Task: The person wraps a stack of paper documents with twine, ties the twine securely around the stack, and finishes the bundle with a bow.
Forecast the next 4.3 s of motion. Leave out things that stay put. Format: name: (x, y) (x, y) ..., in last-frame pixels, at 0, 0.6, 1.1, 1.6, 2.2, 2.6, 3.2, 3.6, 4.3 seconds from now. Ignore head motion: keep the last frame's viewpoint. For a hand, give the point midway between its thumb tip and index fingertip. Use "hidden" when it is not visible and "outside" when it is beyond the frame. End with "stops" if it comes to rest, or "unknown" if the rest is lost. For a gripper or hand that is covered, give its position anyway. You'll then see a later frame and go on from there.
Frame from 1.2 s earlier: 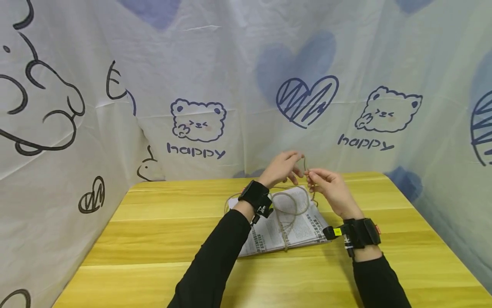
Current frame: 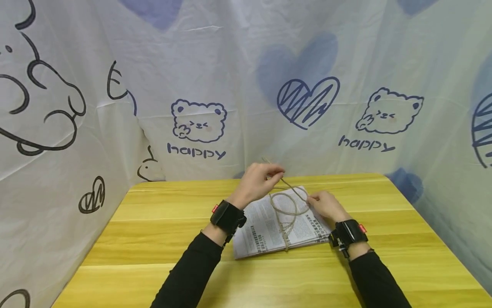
length of jute twine: (291, 202) (300, 204) (298, 199) (291, 201) (289, 201) (284, 202) (286, 201) (283, 202) (277, 205)
left hand: (281, 173) (275, 175) (262, 174) (245, 189) (241, 193) (238, 197) (252, 169) (249, 177) (249, 209)
right hand: (304, 198) (323, 171) (339, 181) (329, 186) (328, 181) (326, 171) (303, 186) (287, 194) (271, 206)

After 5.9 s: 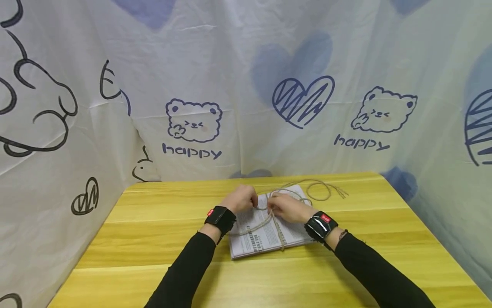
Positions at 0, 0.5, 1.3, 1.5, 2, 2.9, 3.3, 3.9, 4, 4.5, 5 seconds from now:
left hand: (253, 202) (262, 205) (267, 210) (266, 213) (269, 193) (266, 198) (246, 198) (226, 196) (221, 196) (208, 182) (223, 205)
right hand: (268, 209) (270, 208) (286, 211) (294, 210) (307, 213) (316, 209) (316, 196) (322, 183) (321, 184) (302, 203) (306, 203)

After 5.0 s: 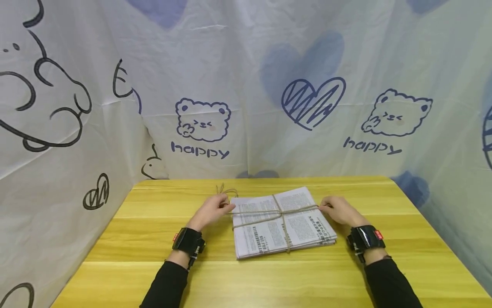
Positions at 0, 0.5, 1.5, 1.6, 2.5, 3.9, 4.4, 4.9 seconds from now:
stack of folded newspapers: (283, 222) (283, 224) (286, 232) (283, 232) (283, 231) (293, 235) stops
length of jute twine: (281, 214) (284, 217) (289, 222) (288, 220) (288, 217) (289, 221) stops
left hand: (230, 205) (238, 213) (240, 217) (238, 223) (241, 193) (250, 203) (253, 202) (262, 198)
right hand: (314, 206) (319, 211) (326, 229) (325, 221) (319, 194) (320, 196) (323, 194) (313, 191)

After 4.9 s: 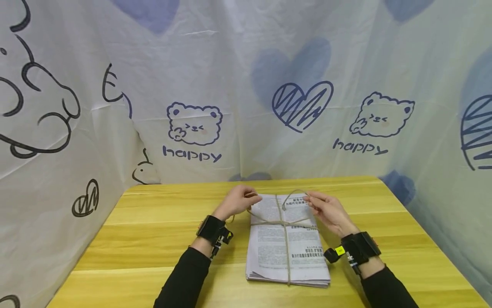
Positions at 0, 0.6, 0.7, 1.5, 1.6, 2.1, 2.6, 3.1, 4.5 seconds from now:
length of jute twine: (284, 222) (283, 223) (283, 223) (270, 216) stops
left hand: (255, 199) (235, 191) (238, 189) (266, 182) (266, 180) (267, 179) (260, 180) (256, 205) (250, 210)
right hand: (304, 192) (311, 188) (311, 187) (272, 183) (264, 186) (266, 176) (268, 176) (270, 173) (274, 170)

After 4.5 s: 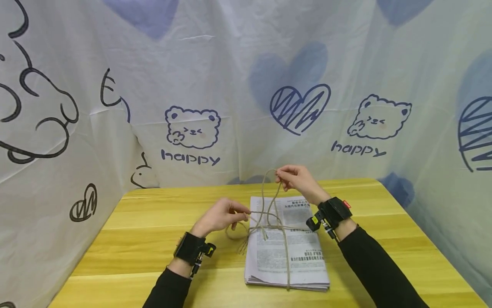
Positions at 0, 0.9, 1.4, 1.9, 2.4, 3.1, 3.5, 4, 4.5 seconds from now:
left hand: (249, 213) (269, 215) (263, 178) (259, 180) (257, 186) (263, 192) (263, 193) (265, 195) (259, 198)
right hand: (273, 173) (271, 177) (269, 181) (274, 204) (272, 227) (268, 213) (275, 208) stops

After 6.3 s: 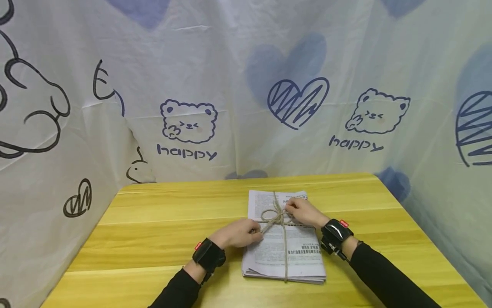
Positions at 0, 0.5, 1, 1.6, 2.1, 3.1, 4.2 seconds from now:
left hand: (256, 233) (263, 228) (263, 216) (255, 212) (264, 227) (263, 231) (261, 233)

